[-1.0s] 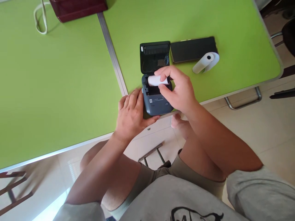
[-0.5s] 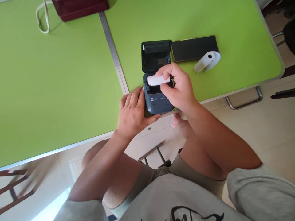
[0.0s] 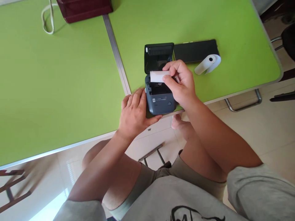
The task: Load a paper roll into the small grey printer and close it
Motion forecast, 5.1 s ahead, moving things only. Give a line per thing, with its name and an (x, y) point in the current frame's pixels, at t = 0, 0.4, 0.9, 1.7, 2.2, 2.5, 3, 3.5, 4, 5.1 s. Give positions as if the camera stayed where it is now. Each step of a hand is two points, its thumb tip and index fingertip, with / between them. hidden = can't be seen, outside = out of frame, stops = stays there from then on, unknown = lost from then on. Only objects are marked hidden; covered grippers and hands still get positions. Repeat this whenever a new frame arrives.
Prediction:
white paper roll with wide core: (159, 77) (158, 85) (159, 83) (158, 90) (164, 99) (164, 98) (164, 98) (164, 98) (164, 98) (193, 63)
left hand: (162, 116)/(147, 91) (162, 116)/(149, 90) (162, 117)/(148, 91) (160, 116)/(155, 97) (160, 115)/(158, 99) (162, 117)/(155, 90) (164, 115)/(145, 88) stops
right hand: (162, 77)/(169, 78) (160, 78)/(164, 78) (161, 85)/(159, 81) (164, 96)/(164, 97) (183, 68)/(181, 60) (160, 87)/(158, 75) (177, 69)/(168, 72) (174, 76)/(163, 65) (163, 78)/(169, 70) (195, 59)/(183, 53)

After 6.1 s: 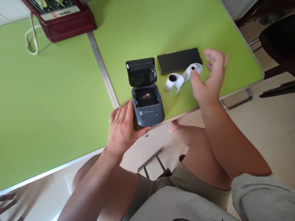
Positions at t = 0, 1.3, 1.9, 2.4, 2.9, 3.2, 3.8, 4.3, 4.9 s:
white paper roll with narrow core: (193, 71) (146, 99) (149, 104) (150, 106) (151, 111) stops
left hand: (153, 129)/(134, 98) (153, 128)/(135, 101) (151, 126)/(146, 109) (151, 126)/(145, 110) (152, 126)/(143, 102) (154, 125)/(142, 100) (129, 105)/(123, 106) (126, 97)/(122, 107) (130, 104)/(120, 113)
right hand: (191, 72)/(197, 54) (150, 95)/(149, 98) (159, 100)/(155, 102) (161, 80)/(164, 67) (152, 97)/(171, 104) (150, 96)/(170, 102) (154, 94)/(173, 105) (152, 95)/(175, 103) (156, 92)/(173, 103)

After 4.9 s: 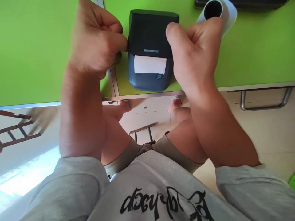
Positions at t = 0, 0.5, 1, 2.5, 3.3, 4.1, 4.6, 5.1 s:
small grey printer with hinged lid: (151, 50) (151, 50) (151, 50) (151, 56) (151, 50) (155, 55) stops
white paper roll with narrow core: (150, 65) (150, 65) (150, 65) (150, 65) (150, 65) (150, 47) (153, 42) (169, 28)
left hand: (123, 45)/(99, 49) (120, 38)/(97, 53) (122, 26)/(111, 49) (152, 91)/(134, 40) (151, 93)/(135, 43) stops
right hand: (171, 28)/(193, 56) (163, 26)/(187, 56) (165, 28)/(190, 55) (167, 32)/(189, 55) (162, 24)/(194, 18) (160, 43)/(154, 35) (160, 43)/(157, 26) (179, 22)/outside

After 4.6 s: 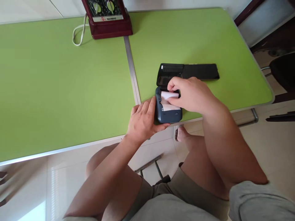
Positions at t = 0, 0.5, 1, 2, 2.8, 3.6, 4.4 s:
white paper roll with wide core: (195, 87) (195, 87) (195, 87) (195, 87) (171, 88) (170, 102) (171, 108)
white paper roll with narrow core: (170, 98) (183, 97) (230, 81) (218, 84) stops
left hand: (170, 124)/(155, 98) (169, 124)/(155, 97) (169, 123)/(153, 96) (170, 123)/(153, 96) (169, 124)/(155, 97) (167, 123)/(166, 105) (166, 122)/(165, 106)
right hand: (172, 97)/(168, 90) (185, 93)/(182, 83) (231, 78)/(212, 72) (195, 90)/(200, 74) (175, 93)/(168, 88) (188, 94)/(183, 86) (173, 98)/(171, 87)

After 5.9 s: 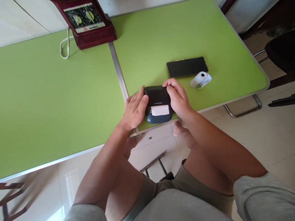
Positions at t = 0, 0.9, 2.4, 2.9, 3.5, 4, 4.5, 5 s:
small grey printer with hinged lid: (158, 104) (152, 107) (153, 109) (153, 108) (151, 105) stops
white paper roll with wide core: (160, 110) (160, 110) (160, 110) (160, 110) (160, 110) (152, 105) (177, 74) (171, 84)
left hand: (147, 95)/(146, 87) (146, 101)/(140, 88) (159, 129)/(139, 103) (160, 129)/(142, 104) (159, 127)/(139, 104) (158, 125)/(140, 105) (161, 128)/(141, 104) (160, 128)/(140, 104)
right hand: (165, 86)/(164, 89) (155, 95)/(154, 91) (158, 92)/(153, 91) (159, 108)/(154, 90) (153, 94)/(156, 96) (158, 102)/(151, 99) (177, 74)/(172, 72) (168, 88)/(169, 79)

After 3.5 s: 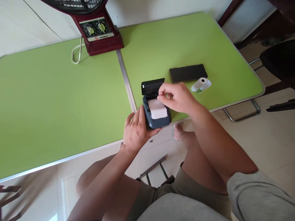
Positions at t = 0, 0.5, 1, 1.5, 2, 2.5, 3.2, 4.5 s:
white paper roll with wide core: (157, 107) (157, 107) (182, 78) (175, 87) stops
white paper roll with narrow core: (201, 84) (201, 84) (201, 84) (201, 84) (204, 83) (176, 92) (156, 108) (161, 114)
left hand: (163, 128)/(145, 105) (162, 126)/(146, 106) (165, 129)/(146, 106) (165, 129)/(146, 106) (165, 129)/(146, 106) (165, 129)/(145, 105) (163, 128)/(152, 107) (162, 126)/(153, 107)
right hand: (159, 96)/(161, 98) (162, 104)/(155, 101) (181, 79)/(176, 77) (171, 91)/(173, 83) (196, 86)/(205, 74) (175, 93)/(175, 86) (160, 110)/(160, 114) (158, 102)/(173, 109)

